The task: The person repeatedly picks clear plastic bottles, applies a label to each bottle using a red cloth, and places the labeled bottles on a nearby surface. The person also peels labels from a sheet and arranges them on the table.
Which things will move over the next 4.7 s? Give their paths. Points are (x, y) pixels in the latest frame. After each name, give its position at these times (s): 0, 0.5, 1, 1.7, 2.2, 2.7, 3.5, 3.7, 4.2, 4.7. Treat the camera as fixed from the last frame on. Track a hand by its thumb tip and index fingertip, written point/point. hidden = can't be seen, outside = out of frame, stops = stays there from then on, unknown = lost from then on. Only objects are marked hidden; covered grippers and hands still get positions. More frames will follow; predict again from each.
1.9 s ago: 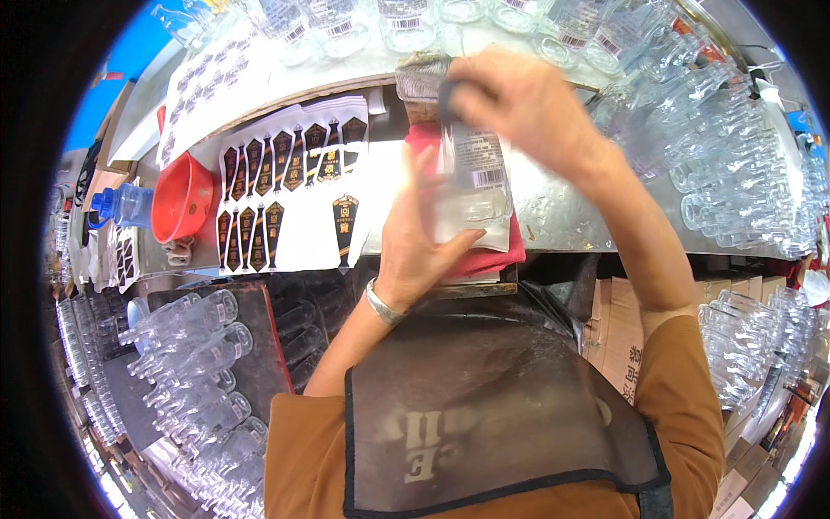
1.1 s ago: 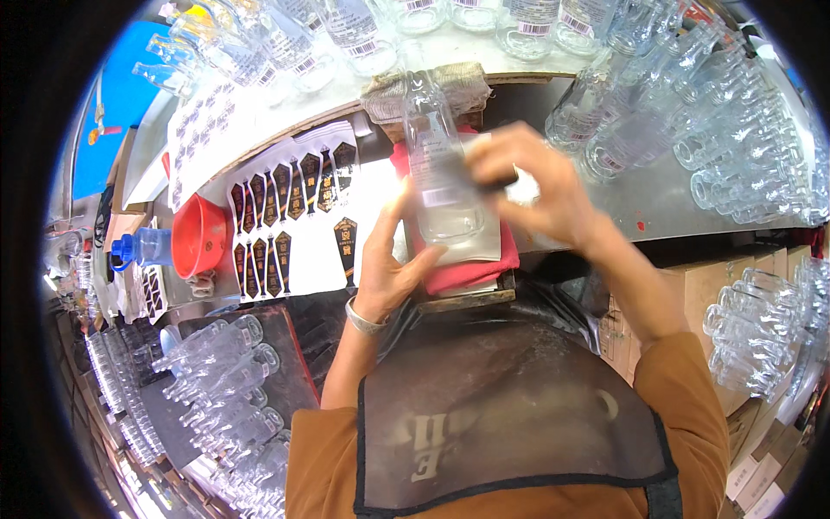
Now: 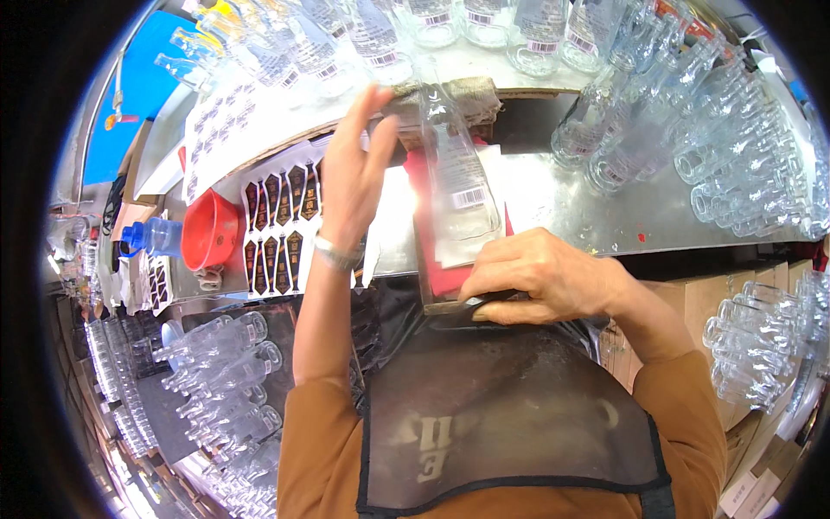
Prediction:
clear bottle with barcode label: (456, 171) (414, 200) (257, 85) (255, 87) (268, 91) (274, 98) stops
clear bottle: hidden hidden hidden (738, 186) (732, 201) (471, 137) (451, 173) (457, 170) (457, 163) (465, 170)
black scraper card: (490, 301) (517, 271) (535, 257) (758, 209) (739, 245) (513, 114) (509, 287) (515, 288) (523, 274) (544, 272)
left hand: (393, 124)/(375, 86) (365, 118)/(338, 85) (224, 43)/(200, 32) (212, 55)/(192, 51) (232, 52)/(197, 54) (473, 210)/(450, 140) (429, 205)/(419, 170) (450, 216)/(430, 171) (462, 221)/(428, 172) (362, 289)/(360, 268)
right hand: (485, 292)/(470, 278) (526, 273)/(517, 258) (544, 258)/(538, 241) (782, 174)/(779, 170) (763, 201)/(772, 192) (470, 51)/(467, 35) (478, 225)/(483, 189) (486, 224)/(489, 187) (495, 217)/(487, 199) (526, 218)/(518, 202)

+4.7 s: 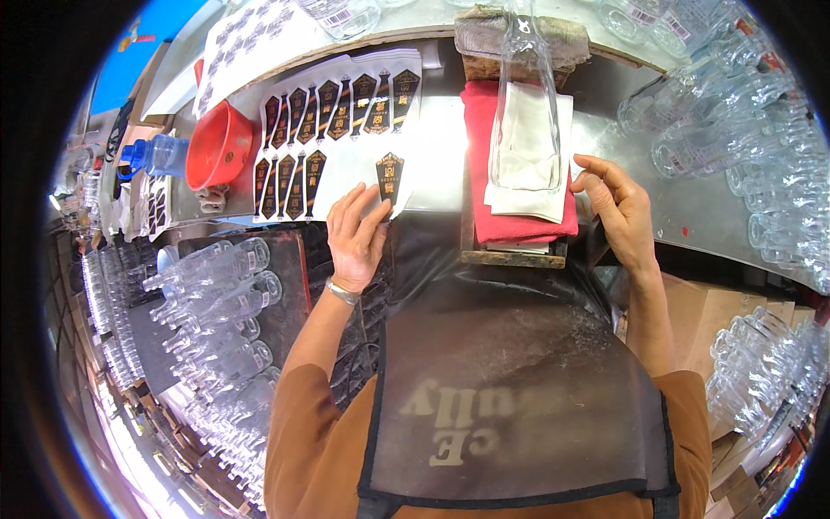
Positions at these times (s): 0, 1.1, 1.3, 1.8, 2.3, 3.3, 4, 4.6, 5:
clear bottle: (527, 114) (518, 107) (518, 113) (512, 115) (509, 117) (508, 119) (518, 118) stops
black scraper card: (593, 240) (581, 191) (571, 141) (573, 205) (574, 208) (574, 220) (581, 186) (576, 170) (578, 176)
black and gold tie-shaped label: (389, 176) (532, 144) (525, 126) (526, 129) (522, 129) (521, 118) (530, 125) stops
left hand: (383, 225)/(387, 202) (515, 142)/(486, 77) (531, 151)/(483, 82) (520, 106)/(524, 55) (507, 103)/(491, 51) (512, 142)/(491, 91) (510, 114)/(497, 50) (521, 108)/(515, 53) (522, 109)/(516, 55)
right hand: (586, 179)/(577, 161) (551, 122)/(537, 109) (530, 73)/(549, 71) (533, 135)/(547, 91) (540, 135)/(542, 95) (538, 142)/(537, 114) (570, 107)/(561, 78) (561, 98)/(542, 54) (564, 92)/(552, 50)

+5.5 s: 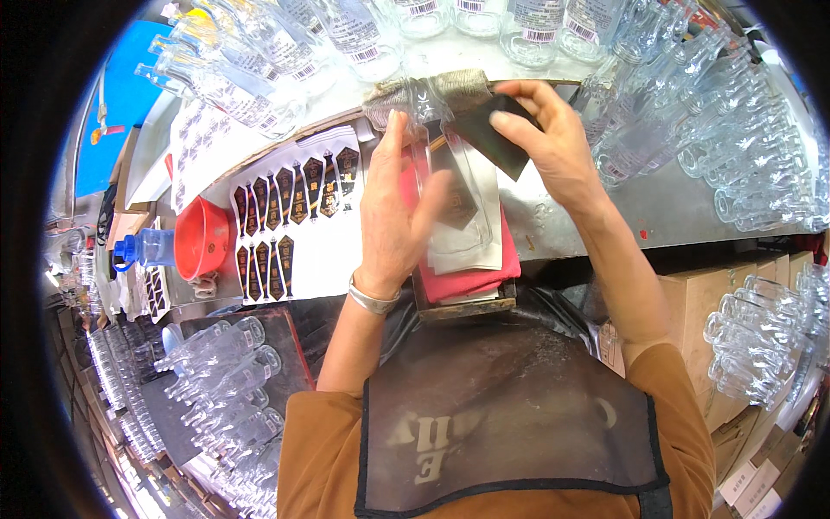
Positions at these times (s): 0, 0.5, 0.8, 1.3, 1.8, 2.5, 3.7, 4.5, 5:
black scraper card: (493, 134) (448, 74) (447, 74) (445, 124) (433, 159) (492, 116) (505, 168) (504, 159) (432, 93)
left hand: (444, 174)/(395, 113) (449, 177)/(392, 116) (448, 176)/(392, 117) (456, 227)/(385, 136) (460, 257)/(390, 167) (451, 256)/(398, 171) (410, 101)/(428, 138) (386, 120)/(431, 127) (362, 161)/(404, 154)
right hand: (498, 110)/(491, 98) (449, 65)/(437, 41) (447, 70)/(436, 41) (444, 137)/(428, 118) (441, 175)/(429, 157) (488, 147)/(478, 126) (483, 108)/(471, 129) (500, 90)/(472, 119) (443, 92)/(420, 66)

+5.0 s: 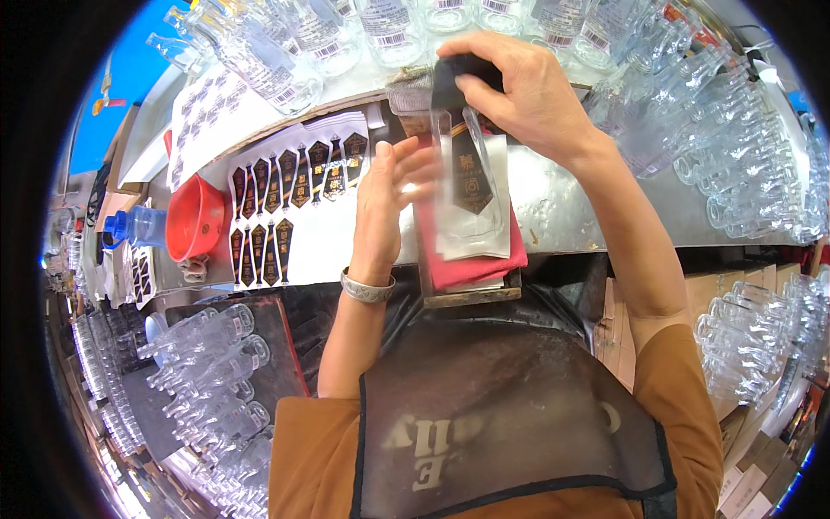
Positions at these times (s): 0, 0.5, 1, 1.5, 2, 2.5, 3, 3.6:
black scraper card: (458, 80) (478, 68) (477, 192) (544, 258) (548, 263) (530, 281) hidden hidden
transparent printed label: hidden hidden hidden hidden hidden (248, 126) (456, 128) (459, 162)
left hand: (379, 142)/(415, 143) (382, 154)/(405, 146) (471, 256)/(418, 157) (482, 226)/(415, 151) (252, 108)/(218, 100) (255, 140)/(247, 124) (477, 215)/(471, 142) (461, 186)/(454, 127)
right hand: (469, 81)/(449, 55) (483, 71)/(474, 52) (505, 209)/(494, 192) (514, 196)/(499, 190) (528, 209)/(528, 184) (505, 245)/(509, 181) (497, 229)/(500, 176) (497, 231)/(498, 178)

